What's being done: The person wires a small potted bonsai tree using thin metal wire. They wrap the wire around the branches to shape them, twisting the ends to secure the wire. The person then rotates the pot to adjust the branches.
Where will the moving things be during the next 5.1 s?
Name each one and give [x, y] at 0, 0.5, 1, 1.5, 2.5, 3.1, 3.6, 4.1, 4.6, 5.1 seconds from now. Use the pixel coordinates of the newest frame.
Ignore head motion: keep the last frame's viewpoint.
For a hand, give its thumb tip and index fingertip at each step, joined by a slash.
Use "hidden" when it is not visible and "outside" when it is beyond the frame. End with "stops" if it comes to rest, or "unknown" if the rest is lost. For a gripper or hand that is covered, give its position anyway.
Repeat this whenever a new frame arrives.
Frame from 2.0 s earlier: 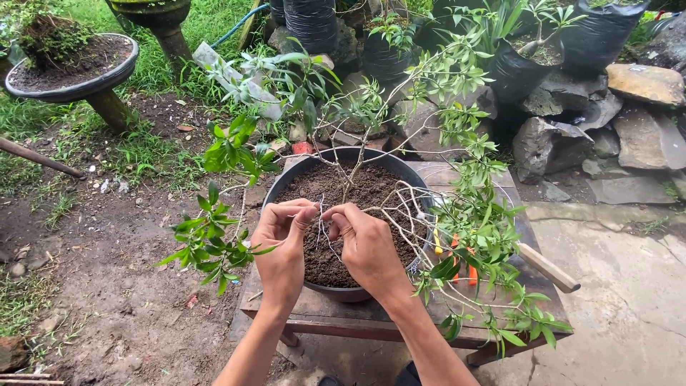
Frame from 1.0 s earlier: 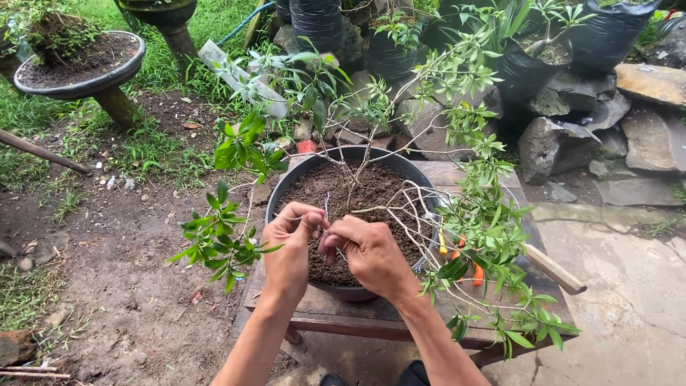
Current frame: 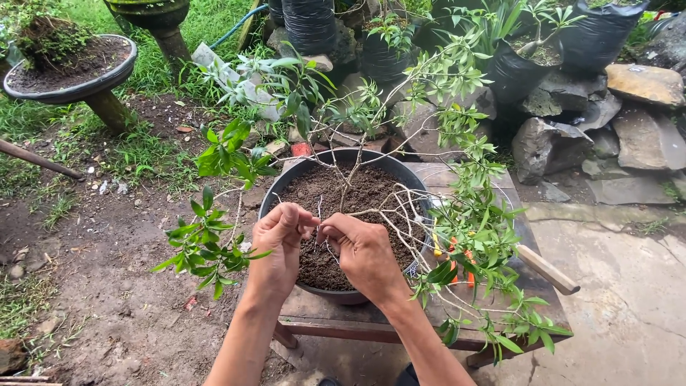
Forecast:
left hand: [290, 203]/[308, 215] [293, 200]/[303, 205] [295, 192]/[303, 205] [318, 203]/[322, 202] [299, 197]/[303, 210] [298, 196]/[306, 204] [287, 192]/[300, 195] [288, 200]/[304, 206] [266, 196]/[279, 193] [305, 200]/[315, 199]
right hand: [326, 226]/[315, 236] [330, 227]/[309, 216] [330, 232]/[310, 234] [335, 217]/[321, 225] [325, 225]/[310, 235] [331, 223]/[313, 227] [325, 228]/[306, 236] [327, 230]/[320, 254] [332, 222]/[320, 232] [334, 220]/[316, 222]

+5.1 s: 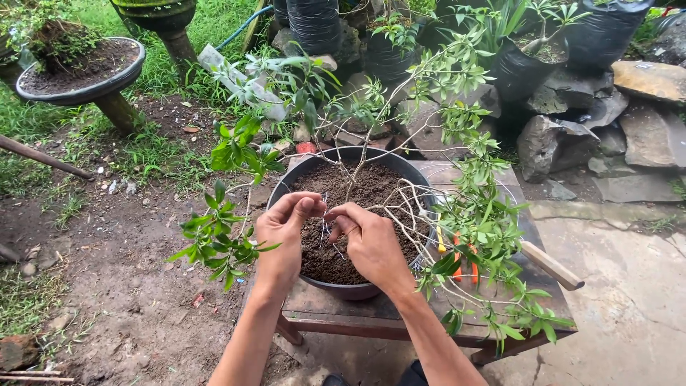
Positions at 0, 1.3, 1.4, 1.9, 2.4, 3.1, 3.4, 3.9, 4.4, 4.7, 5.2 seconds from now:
thin metal wire: [323, 214] [313, 214] [311, 214] [310, 215] [315, 221] [302, 217] [309, 219] [301, 233] [303, 213] [302, 222] [297, 233]
left hand: [311, 196]/[321, 195] [301, 200]/[313, 200] [303, 200]/[315, 201] [283, 188]/[294, 185] [280, 179]/[296, 179] [257, 173]/[267, 174] [248, 166]/[258, 160] [249, 168]/[256, 171] [241, 157]/[265, 171] [239, 160]/[263, 172] [234, 170]/[247, 177]
right hand: [339, 215]/[322, 218] [328, 220]/[319, 231] [330, 219]/[319, 230] [331, 225]/[321, 228] [332, 233]/[322, 245] [322, 234]/[312, 242] [325, 227]/[321, 241] [321, 238]/[306, 244] [323, 232]/[309, 222] [324, 242]/[309, 231] [321, 250]/[302, 241]

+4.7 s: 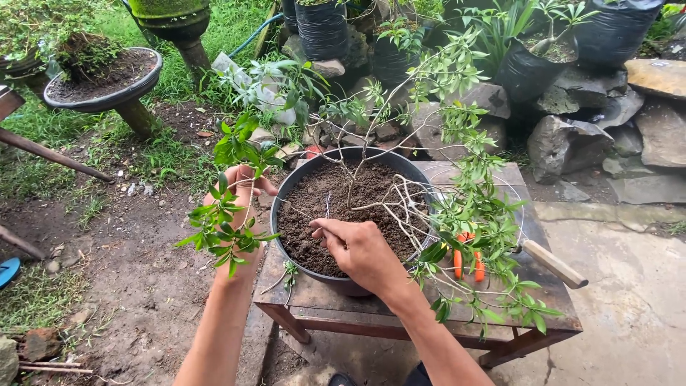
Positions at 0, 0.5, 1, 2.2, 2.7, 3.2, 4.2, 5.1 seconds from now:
thin metal wire: [303, 218] [299, 228] [296, 225] [310, 223] [455, 279] [602, 336] hidden [515, 249]
left hand: [244, 158]/[267, 170] [241, 168]/[253, 175] [238, 167]/[242, 169] [272, 189]/[293, 196] [331, 212]/[329, 206] [378, 217]/[382, 200] [306, 265]/[273, 238] [277, 214]/[279, 226]
right hand: [325, 237]/[311, 226] [321, 244]/[304, 235] [309, 241]/[297, 235] [322, 235]/[315, 230] unknown

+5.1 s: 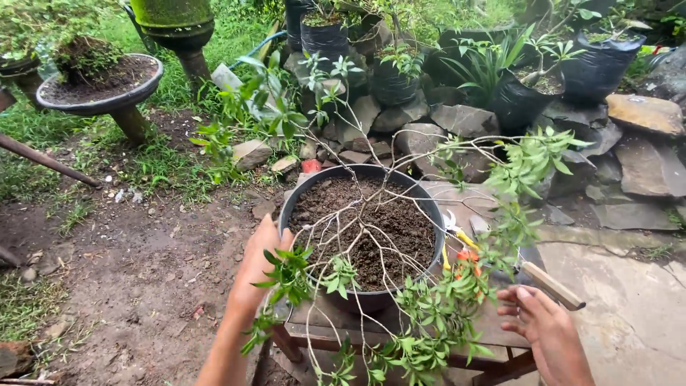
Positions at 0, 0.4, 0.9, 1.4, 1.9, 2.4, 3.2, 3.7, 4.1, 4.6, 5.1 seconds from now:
thin metal wire: [519, 268] [564, 232] [584, 159] hidden hidden hidden hidden hidden hidden [451, 183] [419, 175]
left hand: [286, 226]/[288, 239] [282, 234]/[280, 210] [285, 205]/[288, 190] [281, 212]/[289, 196] [284, 205]/[286, 208] [317, 205]/[322, 197] [328, 200]/[335, 199] [253, 213]/[251, 197] outside [351, 231]/[356, 215] [355, 198]/[355, 199]
right hand: [522, 293]/[507, 290] [564, 299]/[549, 294] [583, 234]/[567, 229] [527, 231]/[519, 236] [537, 216]/[531, 220] [529, 243]/[527, 235] [475, 219]/[463, 197] [468, 208]/[455, 186] [469, 194]/[466, 180] [479, 195]/[481, 204] [475, 196]/[467, 188]

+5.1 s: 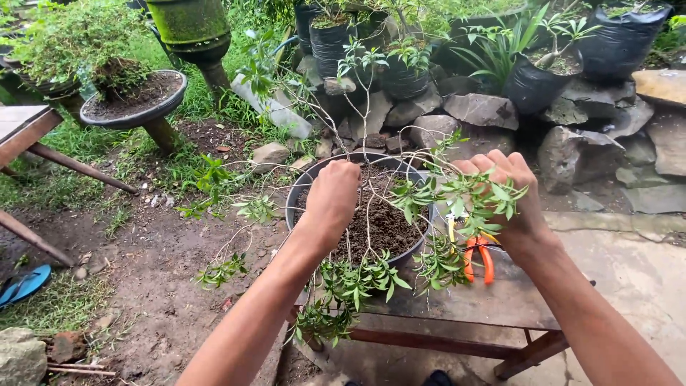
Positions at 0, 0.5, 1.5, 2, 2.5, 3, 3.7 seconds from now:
thin metal wire: [413, 163] [414, 162] [418, 166] [415, 171] [405, 206] [390, 216] [395, 209]
left hand: [355, 189]/[356, 189] [366, 191]/[359, 186] [375, 188]/[368, 186] [374, 186]/[370, 182] [366, 186]/[367, 181] [363, 186]/[366, 172] [360, 180]/[355, 196]
right hand: [467, 179]/[458, 173] [476, 179]/[462, 167] [478, 184]/[481, 195] [482, 205]/[482, 211] [467, 250]/[452, 244] [426, 270]/[410, 271] [445, 267]/[431, 250]

